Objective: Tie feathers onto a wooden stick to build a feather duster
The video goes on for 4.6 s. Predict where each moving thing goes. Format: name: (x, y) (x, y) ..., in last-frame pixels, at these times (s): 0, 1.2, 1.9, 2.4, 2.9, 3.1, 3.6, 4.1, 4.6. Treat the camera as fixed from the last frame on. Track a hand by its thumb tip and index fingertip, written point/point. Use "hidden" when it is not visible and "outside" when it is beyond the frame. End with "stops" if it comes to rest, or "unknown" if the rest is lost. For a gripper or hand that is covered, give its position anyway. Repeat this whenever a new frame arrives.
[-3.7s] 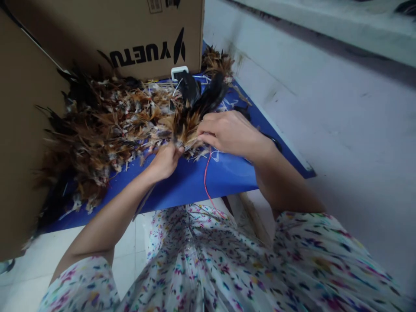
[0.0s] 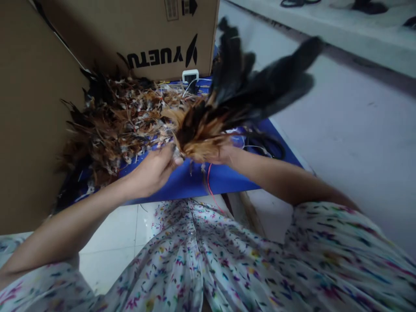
feather duster on a wooden stick: (205, 130) (192, 127) (191, 126) (191, 126) (192, 125) (194, 121) (196, 119) stops
left hand: (182, 161)/(172, 164) (187, 146)/(181, 153) (184, 146)/(184, 148) (186, 145)/(185, 150) (186, 147)/(187, 148) (191, 148)/(192, 143) (194, 144)/(192, 134) (192, 140)/(186, 132) (182, 138)/(186, 135)
right hand: (182, 148)/(193, 159) (190, 147)/(190, 152) (190, 144)/(189, 150) (190, 144)/(189, 146) (191, 142)/(192, 147) (192, 140)/(193, 146) (190, 138)/(197, 146) (190, 139)/(196, 144) (192, 137)/(201, 141)

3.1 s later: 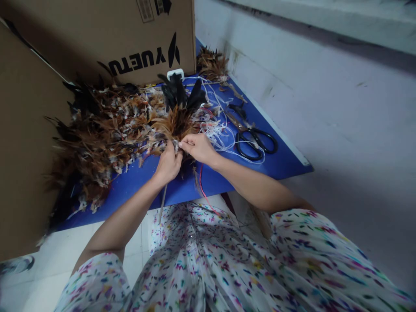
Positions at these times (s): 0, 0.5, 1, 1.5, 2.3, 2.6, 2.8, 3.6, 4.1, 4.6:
feather duster on a wooden stick: (178, 124) (180, 121) (179, 122) (181, 120) (175, 124) (175, 129) (175, 133) (174, 138) stops
left hand: (180, 151)/(180, 146) (180, 147)/(179, 137) (177, 144)/(171, 135) (167, 143)/(171, 139) (167, 143)/(166, 145) (170, 148)/(167, 150) (172, 149)/(170, 151) (181, 153)/(175, 154) (181, 156)/(175, 155) (181, 155)/(179, 159)
right hand: (179, 144)/(181, 149) (176, 142)/(184, 149) (175, 143)/(182, 148) (176, 141)/(187, 144) (176, 145)/(188, 148) (174, 153)/(190, 150) (175, 153)/(189, 151) (185, 155)/(183, 159) (182, 153)/(183, 155) (177, 157)/(181, 158)

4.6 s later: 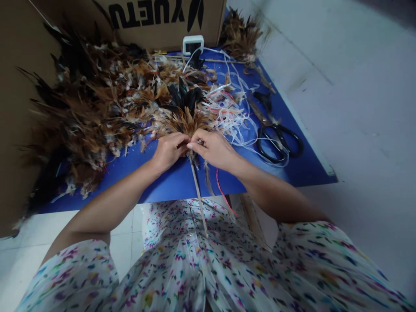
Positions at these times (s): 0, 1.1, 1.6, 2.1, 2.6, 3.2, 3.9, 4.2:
left hand: (193, 144)/(189, 147) (193, 145)/(187, 145) (193, 147)/(185, 146) (190, 150)/(190, 150) (187, 150)/(194, 147) (185, 145)/(188, 143) (184, 149)/(193, 146) (185, 152)/(191, 152)
right hand: (189, 145)/(194, 147) (195, 142)/(193, 146) (195, 140)/(190, 142) (195, 141)/(188, 141) (192, 141)/(189, 142) (193, 140)/(188, 139) (192, 140)/(189, 141) (193, 139)/(187, 137)

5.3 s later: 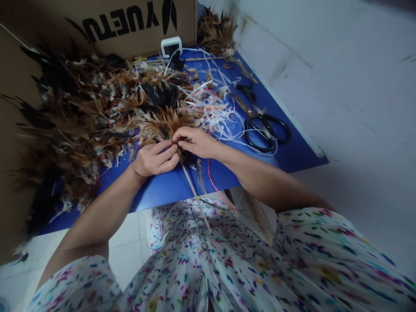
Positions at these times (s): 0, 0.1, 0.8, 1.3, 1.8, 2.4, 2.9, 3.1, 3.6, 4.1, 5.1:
left hand: (174, 156)/(177, 157) (175, 157)/(178, 158) (174, 157)/(177, 159) (173, 157)/(177, 159) (173, 156)/(176, 155) (173, 157)/(176, 158) (174, 157)/(176, 157) (174, 157)/(176, 158) (174, 157)/(175, 157) (175, 160)/(176, 162) (172, 146)/(171, 147)
right hand: (180, 144)/(175, 145) (180, 144)/(174, 145) (181, 143)/(175, 144) (180, 146)/(177, 146) (181, 144)/(178, 143) (182, 145)/(178, 142) (182, 144)/(177, 142) (182, 144)/(178, 144) (182, 145)/(178, 146) (184, 141)/(182, 144) (187, 137)/(184, 140)

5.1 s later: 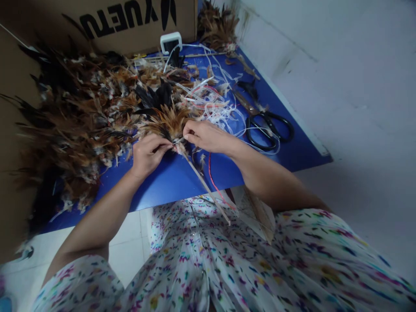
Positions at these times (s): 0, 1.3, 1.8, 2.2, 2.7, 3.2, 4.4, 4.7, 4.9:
left hand: (172, 145)/(171, 146) (180, 150)/(169, 147) (180, 150)/(177, 149) (178, 149)/(177, 151) (177, 150)/(175, 151) (180, 150)/(170, 151) (171, 148)/(170, 147) stops
right hand: (187, 136)/(184, 138) (182, 147)/(183, 149) (180, 150)/(181, 152) (180, 145)/(176, 144) (181, 144)/(179, 147) (184, 149)/(182, 152) (178, 145)/(176, 145) stops

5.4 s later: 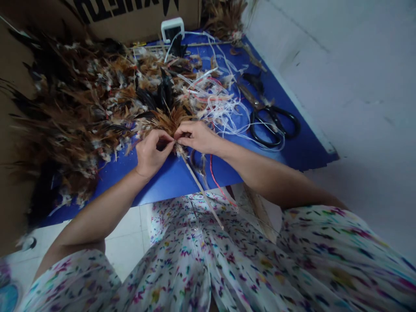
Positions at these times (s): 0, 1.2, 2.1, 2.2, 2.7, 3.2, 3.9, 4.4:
feather duster on a wooden stick: (169, 120) (171, 120) (172, 121) (172, 121) (172, 121) (169, 123) (142, 103) (117, 98)
left hand: (172, 142)/(169, 139) (172, 143)/(169, 141) (170, 143)/(177, 142) (170, 143)/(177, 142) (169, 144)/(175, 139) (165, 142)/(168, 150) (159, 126)/(169, 134) (142, 116)/(148, 120)
right hand: (179, 141)/(175, 141) (183, 140)/(180, 142) (186, 140)/(183, 141) (186, 140)/(183, 141) (185, 140)/(182, 141) (181, 150)/(190, 151) (166, 140)/(178, 145) (165, 155)/(170, 152)

